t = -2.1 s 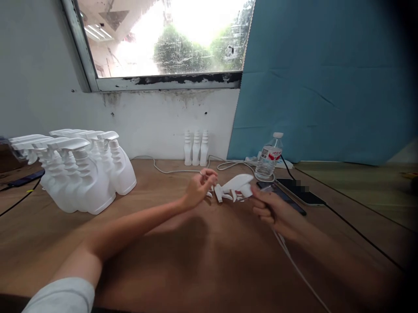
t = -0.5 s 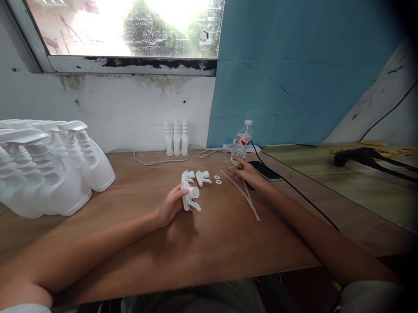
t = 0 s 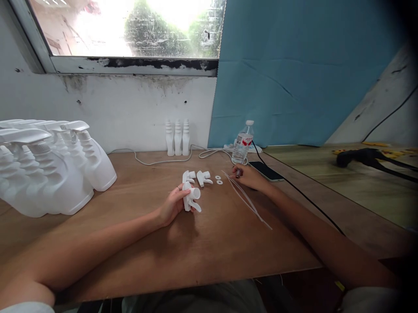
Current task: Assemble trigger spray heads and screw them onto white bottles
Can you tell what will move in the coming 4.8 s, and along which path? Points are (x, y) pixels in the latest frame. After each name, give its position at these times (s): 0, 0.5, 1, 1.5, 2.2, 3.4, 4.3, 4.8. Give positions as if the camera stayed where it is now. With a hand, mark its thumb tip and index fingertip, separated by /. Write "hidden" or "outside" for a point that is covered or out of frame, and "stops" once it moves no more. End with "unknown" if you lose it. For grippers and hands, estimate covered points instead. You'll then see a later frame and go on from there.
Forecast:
small screwdriver: (238, 172) (237, 183) (234, 173) (223, 191) (219, 192) (223, 212) (210, 217) (211, 215)
left hand: (191, 190)/(193, 190) (191, 190)/(193, 190) (184, 181)/(191, 190) (185, 182)/(188, 193) (191, 186)/(188, 193) (189, 184)/(187, 195) (185, 181)/(187, 192) (186, 181)/(188, 191)
right hand: (231, 176)/(234, 175) (234, 188)/(234, 190) (225, 172)/(226, 176) (209, 191)/(209, 194) (204, 189)/(214, 201) (206, 208)/(203, 215) (199, 213)/(192, 212) (200, 211)/(192, 210)

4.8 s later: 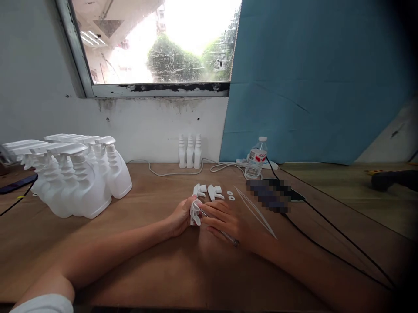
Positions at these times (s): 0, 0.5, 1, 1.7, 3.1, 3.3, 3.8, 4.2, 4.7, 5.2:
white trigger spray head: (195, 211) (196, 211) (196, 212) (197, 214) (197, 212) (197, 210) (175, 183) (187, 188) stops
small screwdriver: (222, 231) (238, 208) (248, 192) (254, 186) (249, 186) (249, 187) (283, 168) (256, 192) (253, 196) (252, 200)
left hand: (197, 195)/(199, 204) (198, 194)/(198, 204) (199, 195)/(199, 205) (200, 196)/(199, 205) (199, 196)/(199, 205) (196, 193)/(198, 203) (179, 180)/(175, 177) (190, 186)/(185, 183) (166, 143)/(162, 137) (111, 137)/(103, 134)

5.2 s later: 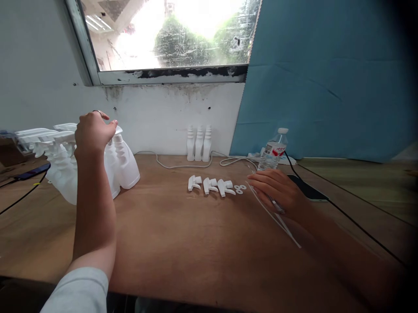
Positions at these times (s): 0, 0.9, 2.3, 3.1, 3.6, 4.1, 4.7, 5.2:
small screwdriver: (271, 198) (243, 152) (304, 122) (293, 152) outside (374, 168) (358, 165) (347, 160)
white plastic bottle: (127, 169) (181, 174) (209, 142) (179, 162) (162, 147) (176, 147) (181, 144) (183, 143)
white trigger spray head: (116, 131) (199, 132) (275, 102) (264, 149) (409, 82) (338, 146) (327, 145) (325, 146)
clear dip tube: hidden hidden hidden hidden (272, 96) (256, 155) (256, 154) (252, 150)
left hand: (117, 125)/(109, 123) (189, 127)/(191, 116) (194, 163)/(200, 126) (178, 144)/(195, 168) (157, 137)/(169, 149) (176, 150)/(170, 143) (184, 155)/(176, 144) (185, 149)/(182, 147)
right hand: (256, 189)/(247, 186) (217, 157)/(218, 139) (254, 119)/(265, 124) (249, 163)/(249, 145) (349, 107)/(395, 85) (311, 160)/(330, 143) (307, 157)/(320, 143) (307, 159)/(310, 151)

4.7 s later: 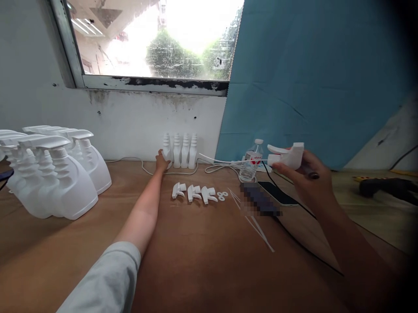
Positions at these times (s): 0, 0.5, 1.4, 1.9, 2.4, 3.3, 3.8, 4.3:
small screwdriver: (310, 175) (302, 170) (283, 180) (223, 222) (221, 232) (256, 180) (235, 221) (235, 226)
white trigger spray head: (287, 156) (286, 158) (260, 189) (200, 228) (196, 228) (190, 217) (189, 218) (192, 223)
clear dip tube: (232, 163) (228, 160) (244, 198) hidden hidden (261, 218) (272, 234) (272, 234)
left hand: (170, 161)/(162, 151) (171, 156)/(168, 154) (206, 233)/(207, 219) (204, 224)/(204, 220) (205, 225)/(199, 220) (193, 204)/(193, 209) (192, 206)/(192, 209) (197, 213)/(195, 213)
right hand: (273, 167)/(283, 154) (273, 168)/(276, 161) (265, 185)/(259, 190) (205, 223)/(208, 226) (204, 232)/(208, 233) (246, 175)/(243, 171) (219, 217)/(219, 220) (222, 223)/(221, 232)

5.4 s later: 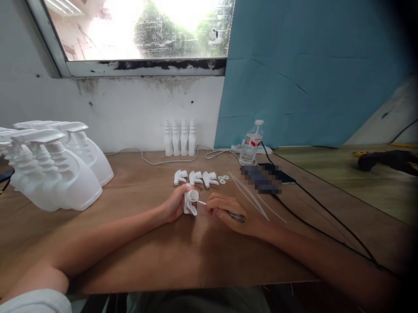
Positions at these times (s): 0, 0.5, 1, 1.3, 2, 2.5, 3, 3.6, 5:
small screwdriver: (229, 214) (216, 219) (238, 189) (242, 180) (246, 174) (245, 175) (241, 175) (246, 173) (244, 177)
white trigger spray head: (191, 201) (187, 200) (189, 197) (191, 197) (190, 198) (191, 199) (190, 196) (161, 171) (163, 176)
white ring gasket: hidden hidden (216, 177) (228, 182) (228, 183) (226, 180) stops
left hand: (191, 191)/(191, 192) (191, 189)/(191, 191) (189, 182)/(192, 188) (191, 183)/(193, 190) (191, 184)/(194, 190) (191, 184)/(194, 191) (189, 181)/(194, 188) (163, 167)/(163, 167) (40, 126)/(15, 126)
right hand: (214, 208)/(207, 214) (205, 214)/(193, 209) (224, 187)/(216, 186) (230, 180)/(230, 187) (235, 174)/(232, 181) (233, 172)/(229, 178) (231, 174)/(229, 179) (235, 170)/(232, 175) (229, 174)/(228, 180)

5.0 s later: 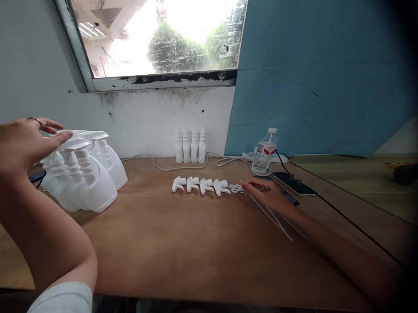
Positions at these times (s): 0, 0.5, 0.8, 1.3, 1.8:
small screwdriver: (260, 187) (246, 167) (218, 167) (259, 132) (335, 144)
white plastic bottle: (98, 187) (127, 181) (167, 185) (191, 152) hidden
white trigger spray head: (75, 146) (137, 138) (193, 157) (246, 119) (291, 151)
left hand: (77, 137)/(57, 136) (132, 132)/(128, 126) (183, 153)/(187, 152) (187, 164)/(185, 143) unknown
right hand: (244, 183)/(243, 190) (232, 163)/(227, 166) (194, 180)/(195, 150) (230, 131)/(234, 132) (281, 154)/(267, 154)

